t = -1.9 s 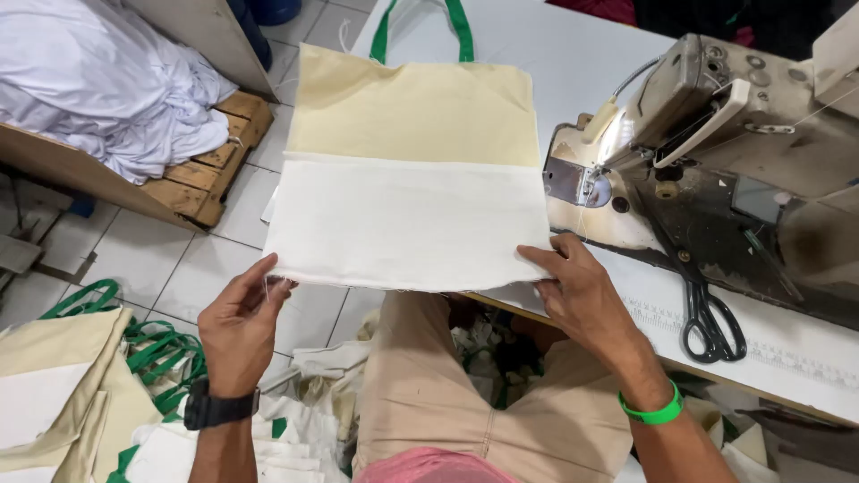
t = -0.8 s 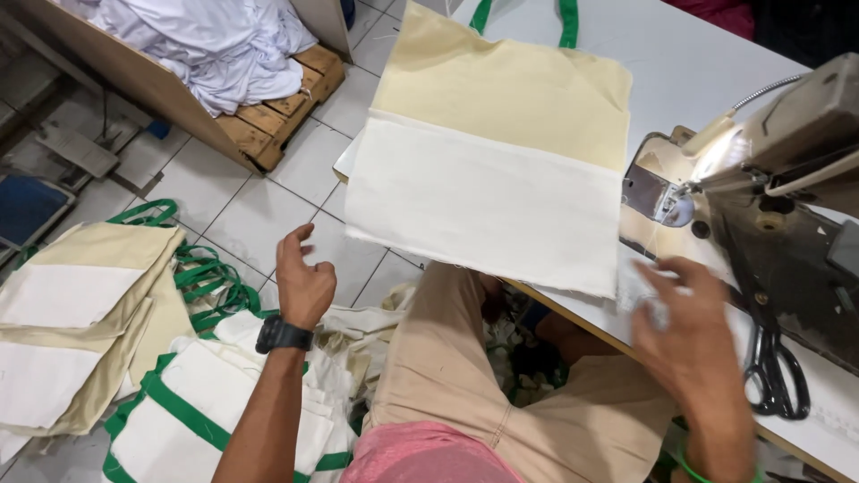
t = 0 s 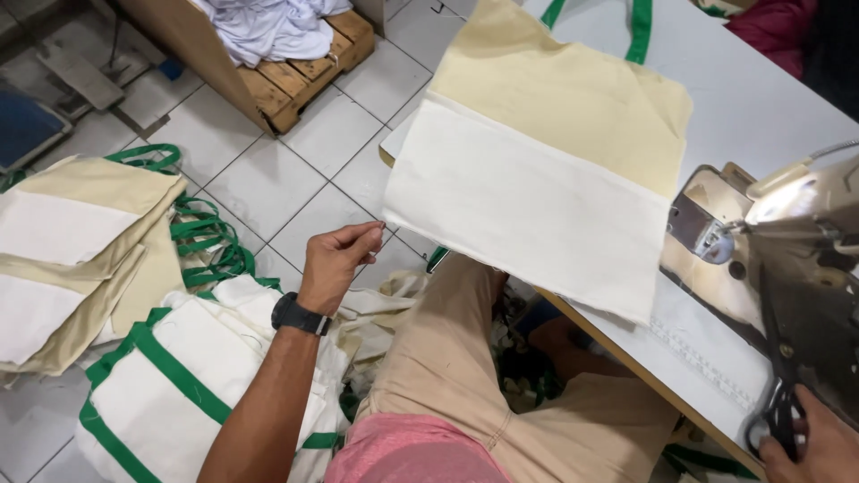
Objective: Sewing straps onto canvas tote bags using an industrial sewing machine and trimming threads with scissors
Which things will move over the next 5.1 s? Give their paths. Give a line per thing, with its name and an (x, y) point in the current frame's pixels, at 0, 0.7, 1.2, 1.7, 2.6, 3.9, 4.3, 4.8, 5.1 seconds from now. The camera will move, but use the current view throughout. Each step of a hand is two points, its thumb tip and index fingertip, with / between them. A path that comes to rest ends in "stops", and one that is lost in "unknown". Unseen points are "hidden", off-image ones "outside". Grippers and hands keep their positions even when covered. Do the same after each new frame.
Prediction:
cream and white tote bag panel with green strap: (544, 161) (544, 161) (544, 161) (544, 161) (544, 161) (509, 73) (552, 153) (526, 164) (506, 189)
black tailor scissors: (784, 362) (484, 318) (429, 264) (473, 291) (722, 380) (791, 360) stops
left hand: (379, 232)/(383, 225) (376, 231)/(383, 232) (374, 231)/(381, 225) (372, 248)/(382, 247) (391, 238)/(353, 195) outside (625, 142)/(628, 103) (560, 178)/(582, 139) (559, 181)/(555, 168)
right hand: (765, 438)/(783, 404) (525, 366)/(528, 340) (460, 300)/(462, 282) (498, 325)/(497, 315) (746, 477)/(777, 443) (661, 294)/(693, 252) (591, 293)/(585, 279) (631, 297)/(644, 274) (699, 306)/(716, 291)

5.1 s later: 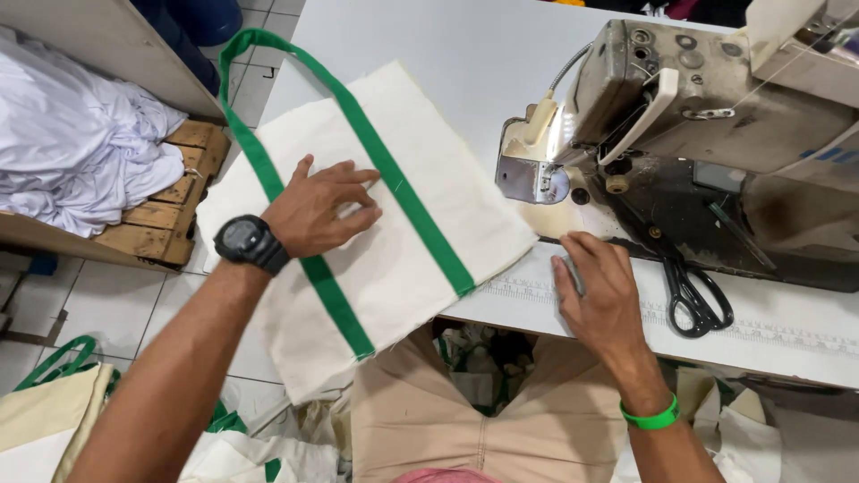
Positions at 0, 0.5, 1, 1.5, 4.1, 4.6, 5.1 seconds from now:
cream and white tote bag panel with green strap: (369, 231) (367, 218) (365, 215) (367, 215) hidden (750, 468) (682, 413)
left hand: (381, 217)/(378, 204) (423, 256)/(424, 187) (421, 238)/(397, 183) (417, 236)/(392, 195) unknown

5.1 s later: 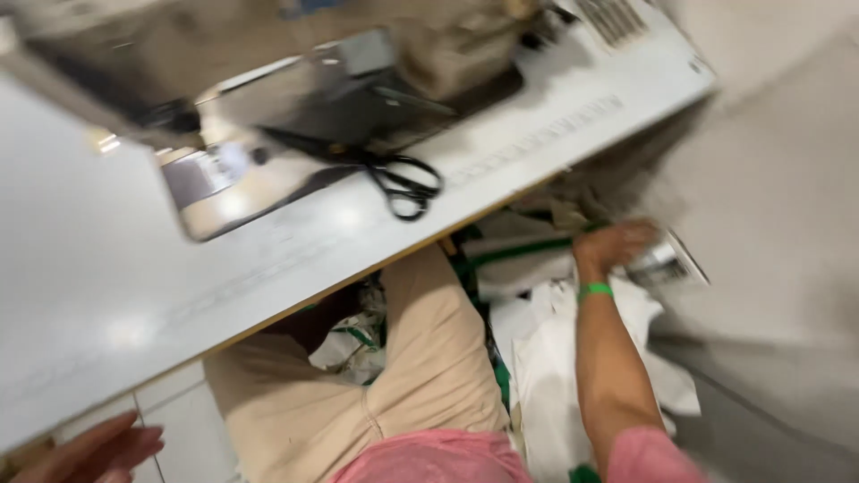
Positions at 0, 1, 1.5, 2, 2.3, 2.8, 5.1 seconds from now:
right hand: (600, 227)/(641, 216) (337, 380)/(339, 367) (335, 372)/(342, 353) (336, 363)/(340, 352) (334, 364)/(340, 351) (333, 362)/(335, 352) (526, 383)/(534, 380)

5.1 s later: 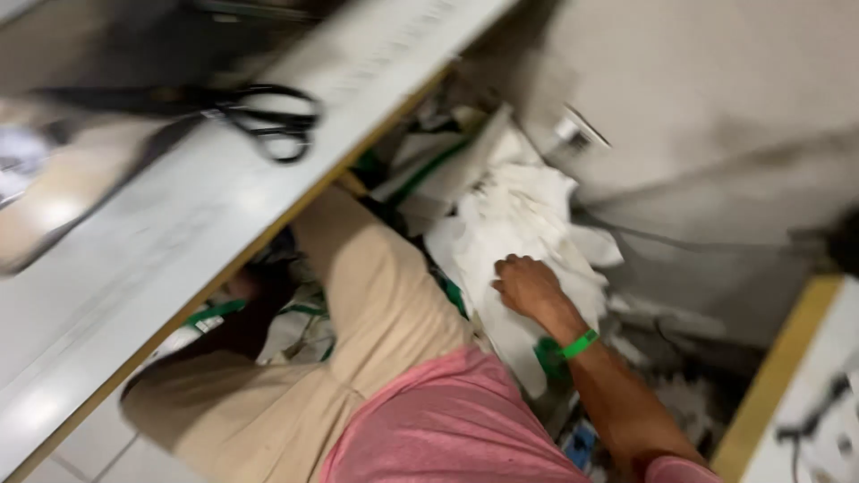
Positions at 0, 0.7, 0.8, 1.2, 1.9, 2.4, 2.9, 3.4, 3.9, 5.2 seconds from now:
white rectangular fabric piece: (510, 295) (513, 296) (506, 284) (337, 353) (353, 345) (272, 357) (157, 338) (13, 352) outside outside
right hand: (492, 281)/(499, 279) (541, 261)/(543, 259) (528, 255)/(526, 252) (331, 323)/(326, 311) (285, 292)/(298, 291) (265, 281)/(265, 279) (322, 271)/(336, 282) (247, 254)/(254, 250) outside (96, 85)/(104, 82)

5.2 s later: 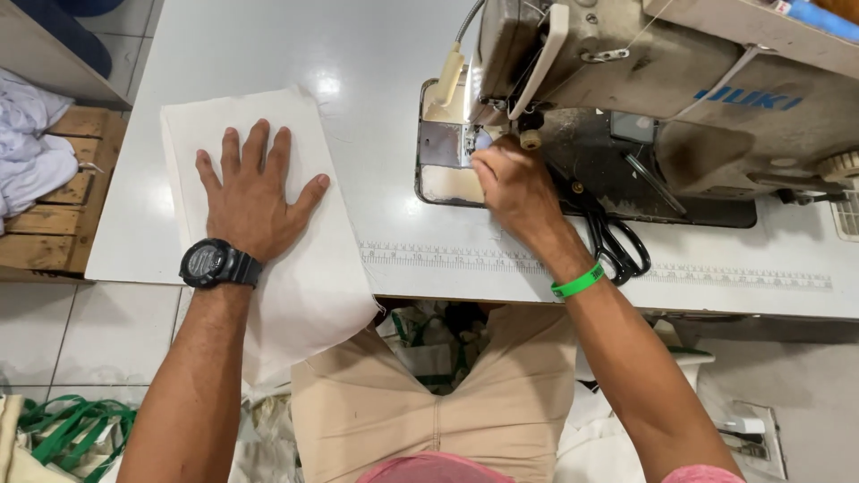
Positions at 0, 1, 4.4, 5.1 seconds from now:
white rectangular fabric piece: (268, 228) (403, 252) (391, 278) (391, 278)
left hand: (326, 175)/(285, 134) (473, 276)/(458, 202) outside outside
right hand: (468, 168)/(468, 165) (480, 220)/(471, 193) (407, 454)/(381, 422) outside

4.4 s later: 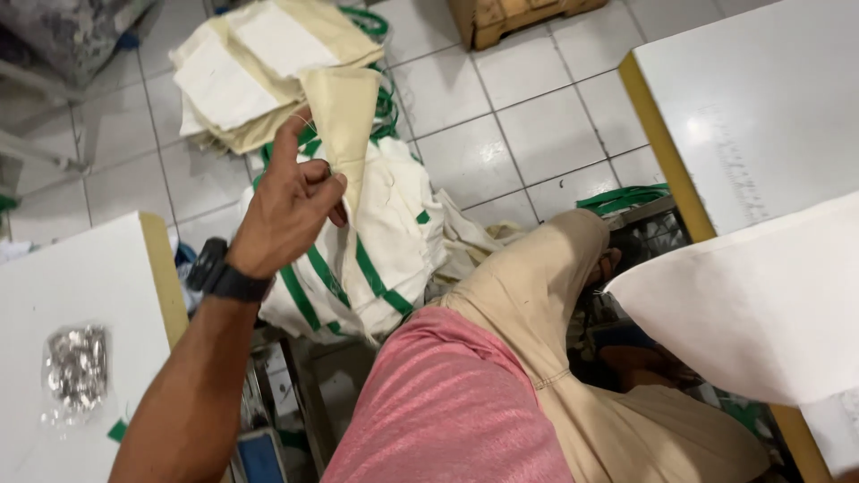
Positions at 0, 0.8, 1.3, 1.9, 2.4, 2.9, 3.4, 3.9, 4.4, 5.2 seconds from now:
canvas panel with green strap: (342, 174) (653, 343) (735, 259) outside (759, 225) (748, 220) (750, 226) (762, 214) (767, 219) (829, 216)
left hand: (339, 180)/(310, 104) (543, 183)/(554, 179) (750, 49)/(747, 43) outside outside outside outside outside (831, 246)/(845, 249) outside
right hand: (725, 387)/(754, 352) (688, 355)/(678, 339) (815, 353)/(818, 366) outside/(848, 374) (750, 364)/(748, 352) (742, 374)/(743, 354) (741, 387)/(705, 381) outside outside outside

